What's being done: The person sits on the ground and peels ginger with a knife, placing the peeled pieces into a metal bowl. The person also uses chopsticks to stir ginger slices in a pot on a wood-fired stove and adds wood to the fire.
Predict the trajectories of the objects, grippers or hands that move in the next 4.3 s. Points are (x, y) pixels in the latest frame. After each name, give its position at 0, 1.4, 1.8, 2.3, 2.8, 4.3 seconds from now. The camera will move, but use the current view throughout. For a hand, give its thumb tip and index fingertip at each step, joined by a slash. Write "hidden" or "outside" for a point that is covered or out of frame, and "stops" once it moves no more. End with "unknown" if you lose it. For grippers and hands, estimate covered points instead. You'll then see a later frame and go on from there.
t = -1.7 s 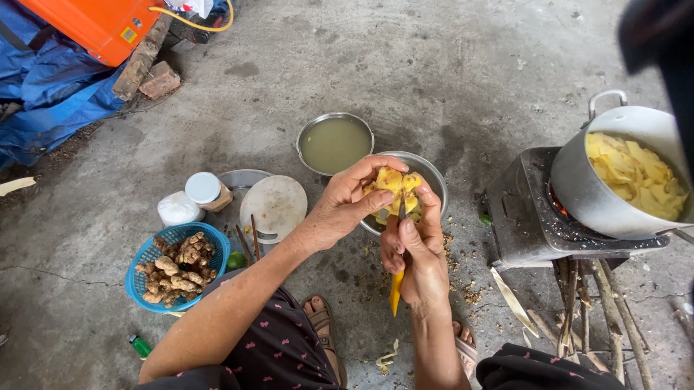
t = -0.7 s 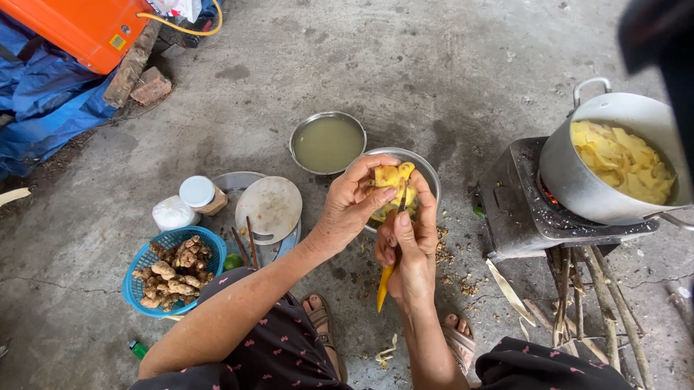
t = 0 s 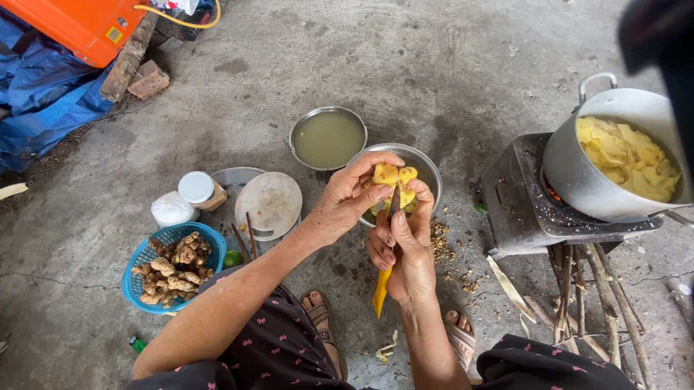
peeled yellow ginger root: (393, 182) (385, 182) (381, 182) (374, 193) stops
yellow-handled knife: (388, 251) (389, 252) (402, 250) (397, 250) (399, 247) (392, 249)
left hand: (390, 186)/(398, 157) (389, 186)/(393, 159) (377, 172)/(384, 148) (376, 170)/(396, 158) (376, 173)/(386, 162) (385, 178)/(394, 166)
right hand: (402, 214)/(407, 184) (402, 211)/(400, 183) (420, 205)/(413, 176) (391, 223)/(394, 181) (408, 210)/(405, 175) (394, 215)/(393, 178)

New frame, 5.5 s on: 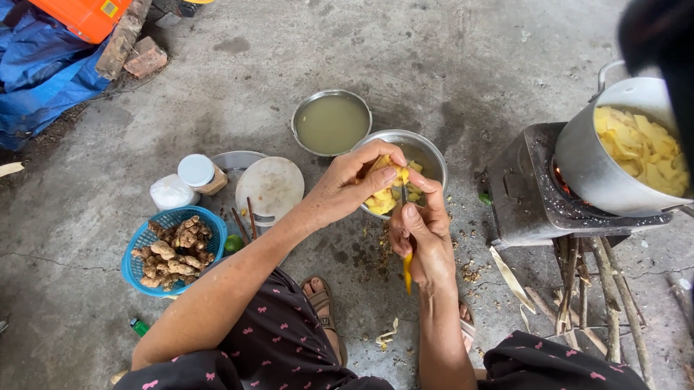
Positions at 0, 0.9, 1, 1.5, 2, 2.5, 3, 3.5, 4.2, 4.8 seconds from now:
left hand: (394, 169)/(403, 159) (382, 160)/(395, 152) (381, 158)/(393, 152) (385, 168)/(393, 162) (382, 162)/(395, 155) (388, 166)/(399, 155) (387, 168)/(397, 159) (380, 157)/(395, 154) (387, 166)/(397, 157) (391, 175)/(409, 158)
right hand: (411, 206)/(409, 176) (427, 202)/(422, 167) (419, 204)/(414, 167) (417, 205)/(410, 178) (406, 213)/(407, 174) (417, 208)/(413, 170) (407, 210)/(404, 184) (405, 212)/(408, 173) stops

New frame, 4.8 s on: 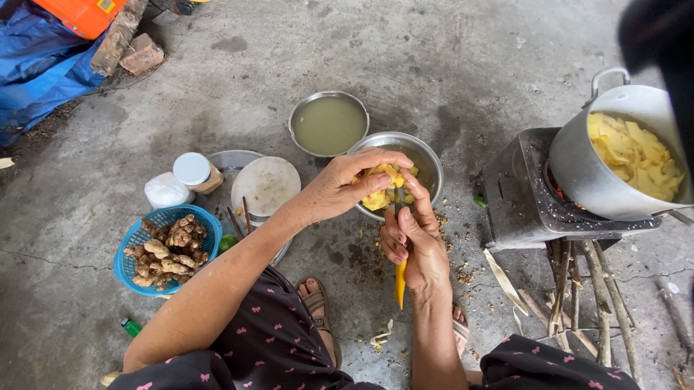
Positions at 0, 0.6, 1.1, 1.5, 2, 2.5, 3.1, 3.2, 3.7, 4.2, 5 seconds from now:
peeled yellow ginger root: (380, 184) (377, 179) (375, 182) (377, 183) (371, 177) (368, 198) (371, 196) (377, 195) (362, 204) (383, 187) (393, 179)
yellow-handled knife: (399, 247) (398, 247) (400, 249) (392, 252) (403, 248) (381, 262) (384, 260) (386, 254) (382, 263) (388, 254) (390, 258)
left hand: (392, 176)/(409, 158) (389, 186)/(395, 163) (380, 188)/(392, 163) (383, 192)/(400, 164) (372, 161)/(386, 152) (383, 191)/(396, 178) (389, 186)/(397, 172) (392, 181)/(402, 168) (384, 200)/(395, 189) (396, 186)/(408, 164) (400, 176)/(415, 150)
right hand: (405, 210)/(403, 174) (400, 214)/(399, 179) (406, 212)/(401, 180) (394, 216)/(393, 182) (410, 216)/(411, 177) (374, 234)/(381, 186) (377, 222)/(381, 190) (385, 222)/(387, 183) (368, 237)/(374, 198) (398, 221)/(398, 190) (399, 219)/(399, 190)

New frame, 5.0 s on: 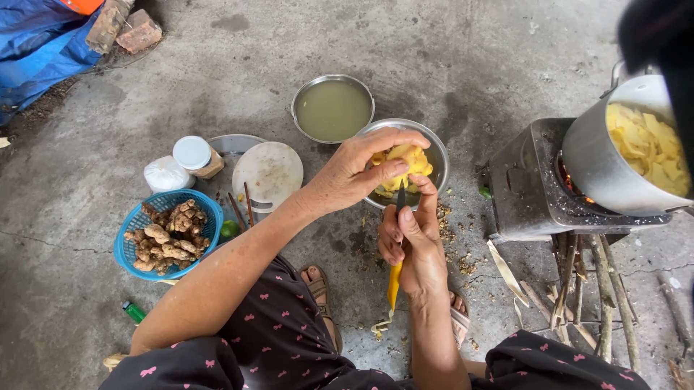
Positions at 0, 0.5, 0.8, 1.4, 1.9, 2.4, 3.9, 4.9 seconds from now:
peeled yellow ginger root: (403, 166) (399, 163) (397, 160) (397, 164) (395, 172) stops
yellow-handled knife: (397, 248) (404, 248) (397, 250) (394, 253) (391, 257) (388, 258) (391, 261) (391, 250)
left hand: (411, 164)/(428, 137) (398, 145)/(421, 124) (397, 140)/(422, 128) (406, 150)/(430, 135) (402, 158)/(427, 146) (408, 164)/(432, 150) (399, 161)/(422, 145) (403, 144)/(423, 162)
right hand: (408, 208)/(408, 178) (421, 202)/(408, 173) (411, 214)/(400, 174) (409, 214)/(400, 183) (407, 214)/(397, 183) (401, 216)/(395, 184) (406, 210)/(387, 185) (400, 217)/(408, 183)

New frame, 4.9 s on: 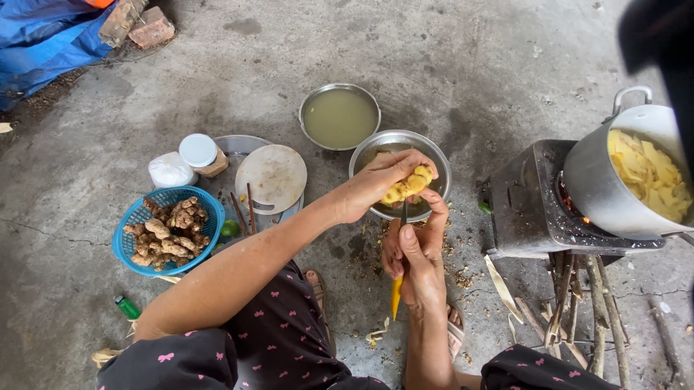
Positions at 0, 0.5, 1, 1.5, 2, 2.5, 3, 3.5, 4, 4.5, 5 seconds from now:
peeled yellow ginger root: (408, 185) (400, 186) (387, 182) (382, 187) (381, 187) (376, 180) (392, 189) (389, 188) (380, 181) (384, 166) (393, 179)
yellow-handled knife: (400, 259) (392, 252) (386, 253) (393, 255) (383, 256) (387, 252) (396, 250) (396, 257) (403, 254) (387, 256) (383, 252)
left hand: (418, 156)/(435, 175) (409, 161)/(416, 172) (392, 155)/(400, 166) (393, 149)/(399, 181) (395, 145)/(400, 180) (387, 137)/(394, 179) (397, 153)/(404, 171) (397, 145)/(401, 180) (370, 120)/(402, 176) (387, 133)/(403, 147) (399, 146)/(411, 161)
right hand: (412, 227)/(420, 194) (399, 212)/(409, 189) (398, 206)/(400, 180) (410, 206)/(405, 180) (391, 212)/(390, 189) (399, 210)/(410, 177) (414, 209)/(411, 185) (409, 216)/(412, 187) (422, 209)/(412, 185) (404, 216)/(409, 186) (395, 215)/(409, 186)

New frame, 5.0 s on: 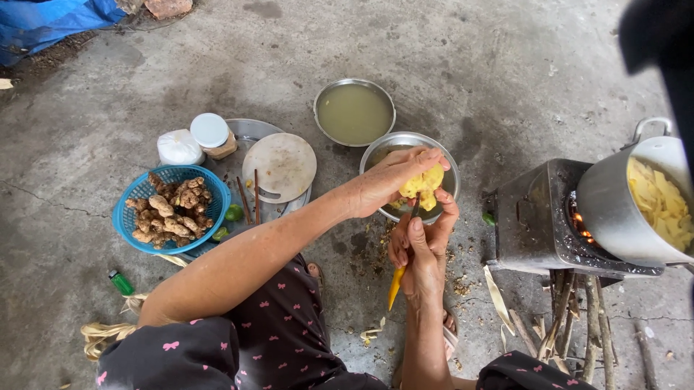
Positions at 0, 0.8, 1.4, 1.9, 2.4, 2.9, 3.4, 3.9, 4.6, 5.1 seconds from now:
peeled yellow ginger root: (423, 182) (411, 196) (425, 186) (423, 186) (424, 183) (429, 184) (431, 185) (429, 185) (431, 184) (416, 171)
yellow-handled knife: (404, 253) (391, 259) (400, 256) (400, 255) (413, 261) (417, 265) (413, 267) (414, 265) (416, 266) (436, 263)
left hand: (435, 150)/(442, 166) (439, 167)/(436, 187) (438, 151)/(452, 170) (427, 155)/(437, 171) (423, 162)/(428, 155) (432, 176)/(441, 157) (436, 177)/(447, 157) (432, 172)/(442, 154) (438, 182)/(451, 158) (429, 145)/(446, 134)
right hand: (421, 218)/(437, 191) (401, 226)/(418, 207) (419, 226)/(440, 195) (421, 222)/(437, 199) (442, 225)/(445, 194) (441, 230)/(446, 199) (431, 234)/(440, 202) (437, 228)/(450, 197) (440, 230)/(442, 207) (467, 233)/(467, 200)

